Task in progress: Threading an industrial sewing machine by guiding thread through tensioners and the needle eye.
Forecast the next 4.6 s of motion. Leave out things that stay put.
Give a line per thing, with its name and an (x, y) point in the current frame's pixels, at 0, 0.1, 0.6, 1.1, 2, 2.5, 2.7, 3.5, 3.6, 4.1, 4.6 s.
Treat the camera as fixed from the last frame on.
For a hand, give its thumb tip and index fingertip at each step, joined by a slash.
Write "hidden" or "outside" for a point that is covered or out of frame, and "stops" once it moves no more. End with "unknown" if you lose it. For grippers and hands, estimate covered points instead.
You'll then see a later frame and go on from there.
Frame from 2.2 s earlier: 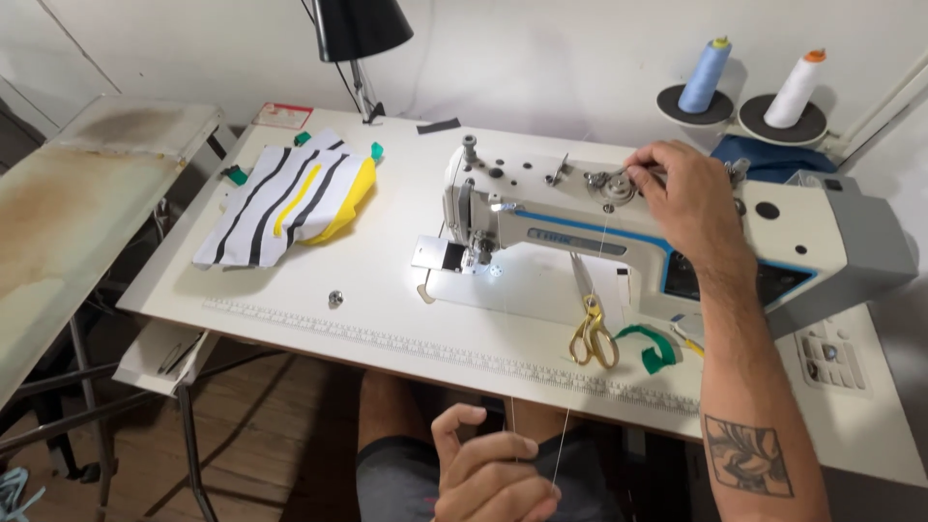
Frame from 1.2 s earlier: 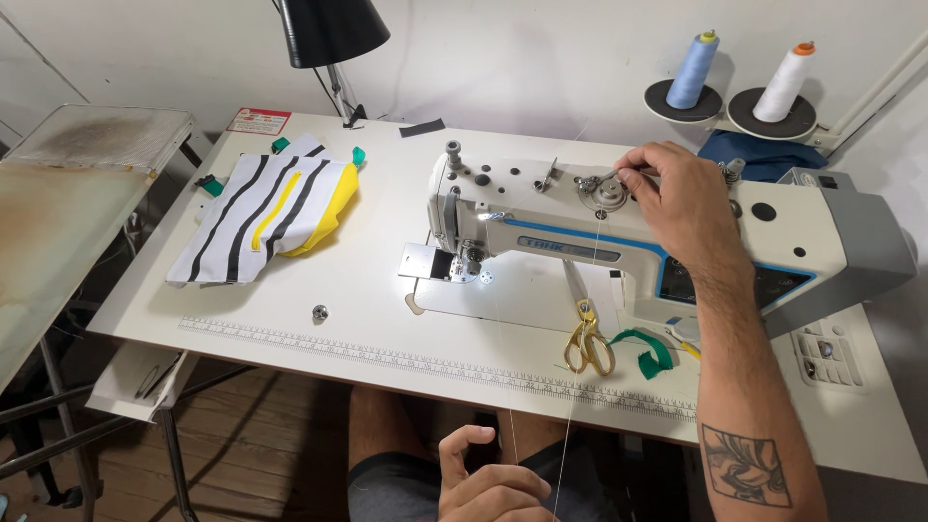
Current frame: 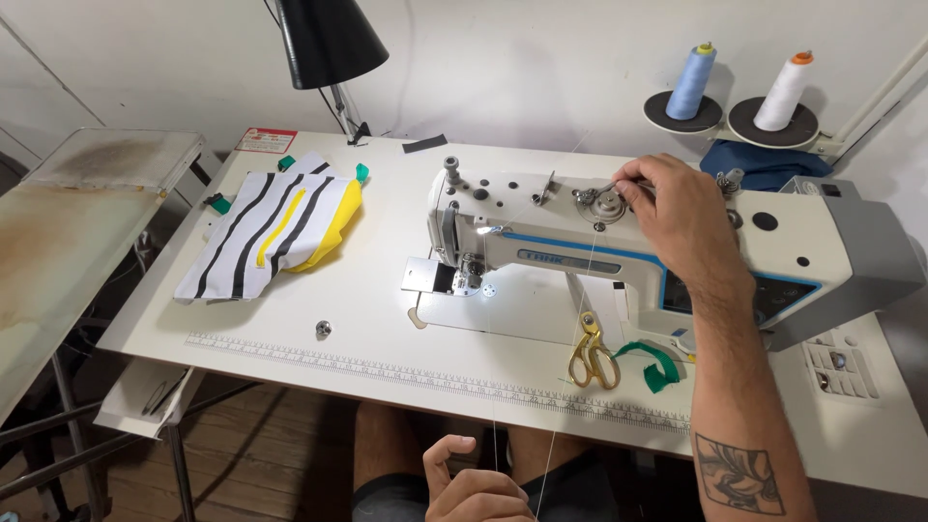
white sewing thread: (554, 432) (554, 433) (552, 418) (550, 366) stops
left hand: (507, 492)/outside (512, 483)/(536, 519) (510, 471)/(533, 492) (548, 440)/(528, 447) (549, 435)/(528, 444) (545, 433)/(524, 442) (545, 433)/(523, 443) (550, 431)/(528, 446) stops

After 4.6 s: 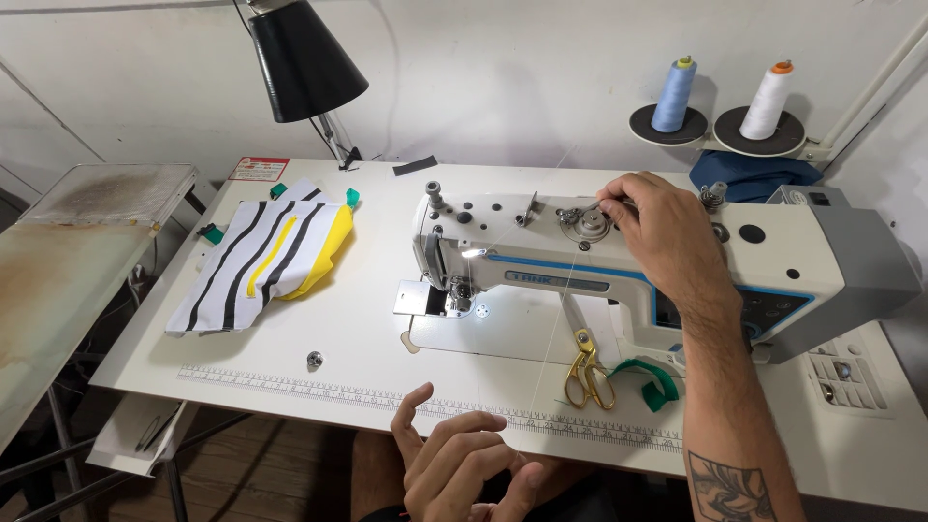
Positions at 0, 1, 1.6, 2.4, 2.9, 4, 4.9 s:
white sewing thread: (539, 384) (539, 385) (541, 384) (544, 385) (544, 386) (543, 391) (534, 416)
right hand: (604, 202)/(606, 203) (605, 203)/(605, 203) (605, 201)/(604, 204) (603, 201)/(605, 201) (602, 202)/(604, 201) (604, 202)/(604, 203) (572, 403)/(588, 386)

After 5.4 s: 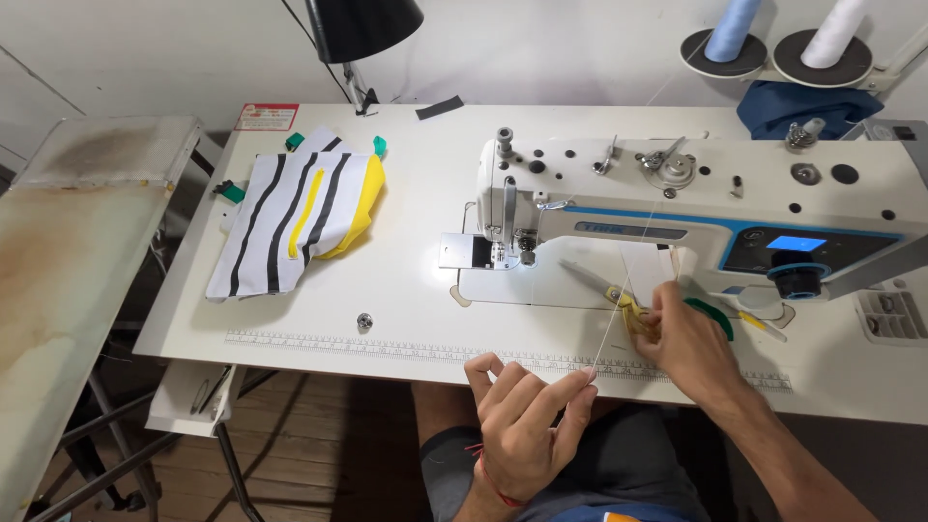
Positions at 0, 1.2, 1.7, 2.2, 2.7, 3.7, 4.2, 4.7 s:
white sewing thread: (603, 341) (610, 383) (543, 271) (554, 268) (560, 266) (557, 264) (552, 258) (536, 258)
gold-handled scissors: (624, 303) (655, 322) stops
left hand: (591, 382)/(589, 375) (609, 391)/(595, 388) (529, 263)/(520, 254) (556, 266)/(556, 275) (557, 264)/(556, 268) (551, 269)/(552, 265) (549, 270)/(551, 268) (526, 267)/(532, 273)
right hand: (637, 341)/(660, 317) (643, 335)/(626, 302) (558, 265)/(547, 273) (555, 263)/(551, 276) (556, 265)/(552, 271) (570, 289)/(570, 266) (559, 276)/(559, 247) (550, 279)/(545, 247)

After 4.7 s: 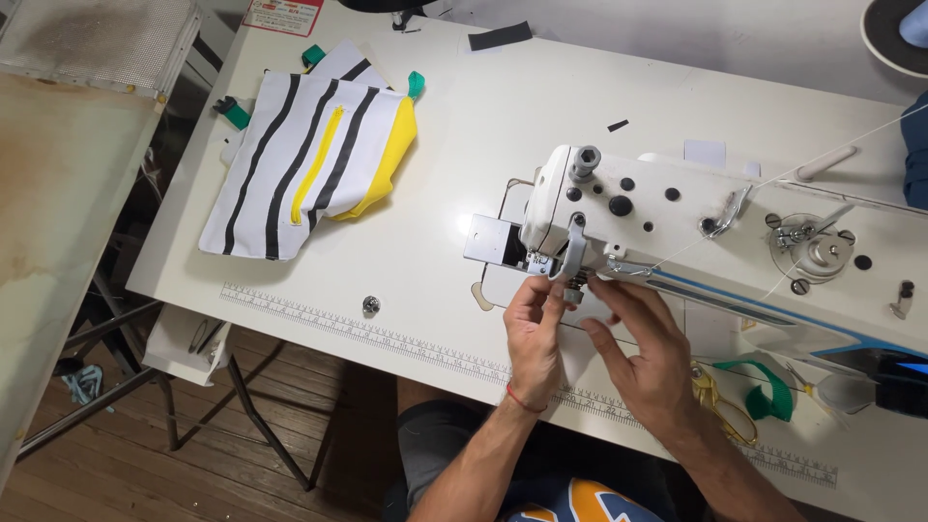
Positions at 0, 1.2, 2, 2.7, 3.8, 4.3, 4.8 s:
white sewing thread: (577, 281) (598, 284) (534, 255) (578, 300) outside (619, 323) (614, 349)
left hand: (562, 282)/(567, 290) (607, 311)/(610, 289) (526, 256)/(526, 256) (572, 315)/(559, 322) outside (565, 342)/(546, 343) (552, 411)/(511, 350)
right hand: (588, 317)/(593, 280) (611, 322)/(596, 273) (580, 326)/(573, 311) (587, 271)/(592, 272) outside/(501, 515) (620, 323)/(631, 316) (660, 342)/(661, 348)

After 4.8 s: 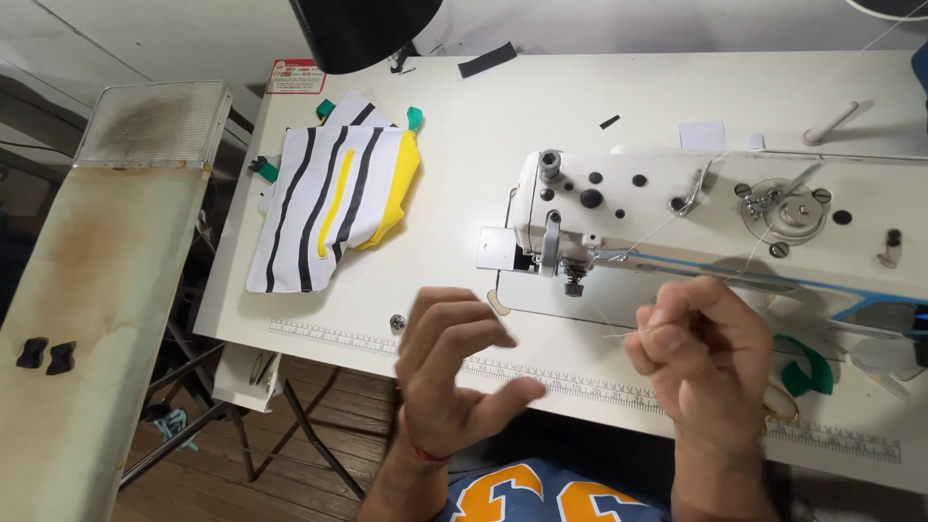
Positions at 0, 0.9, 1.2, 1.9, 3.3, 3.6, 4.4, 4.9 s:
white sewing thread: (616, 335) (558, 376) (565, 370) (579, 263) (565, 246) (564, 242) (488, 285) (529, 288)
left hand: (546, 391)/(510, 343) (556, 395)/(543, 387) (551, 376)/(549, 383) (532, 265)/(517, 242) (542, 251)/(545, 242) (550, 243)/(541, 259) (392, 286)/(395, 271) (514, 284)/(521, 290)
right hand: (658, 324)/(662, 329) (566, 395)/(553, 356) (572, 380)/(574, 368) (584, 258)/(596, 267) (571, 242)/(592, 270) (568, 238)/(586, 263) (631, 303)/(632, 307) (545, 317)/(542, 298)

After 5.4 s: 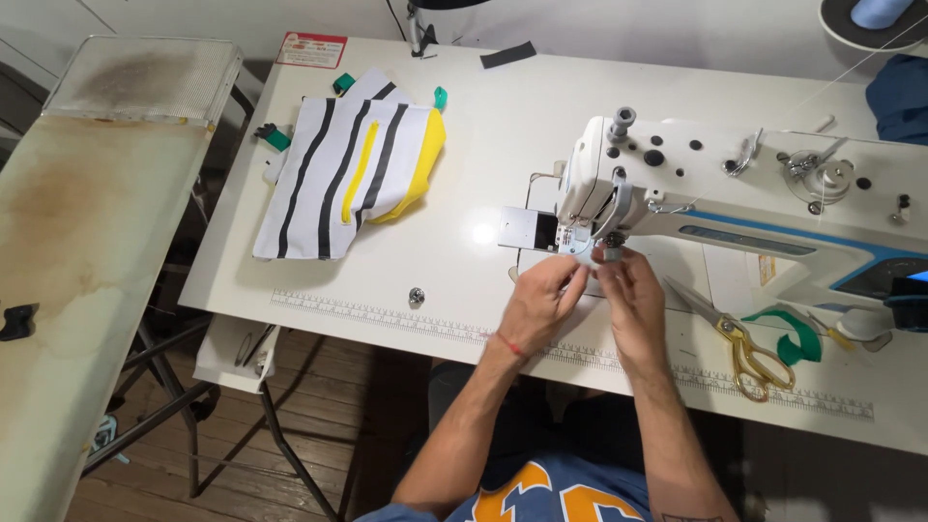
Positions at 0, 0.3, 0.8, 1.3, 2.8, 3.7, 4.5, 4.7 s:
white sewing thread: (589, 261) (567, 258) (571, 230) (557, 227) (589, 251) (563, 242) (583, 232) (582, 231)
left hand: (587, 269)/(579, 289) (545, 280)/(549, 259) (557, 226)/(551, 230) (547, 221)/(546, 224) (542, 190)/(550, 194) (559, 242)/(549, 243) (558, 221)/(554, 225) (557, 222)/(553, 226)
right hand: (599, 265)/(600, 251) (584, 258)/(575, 261) (583, 223)/(583, 243) (552, 242)/(546, 249) (592, 253)/(596, 260) (565, 246)/(572, 244) (594, 235)/(590, 247) (595, 237)/(591, 246)

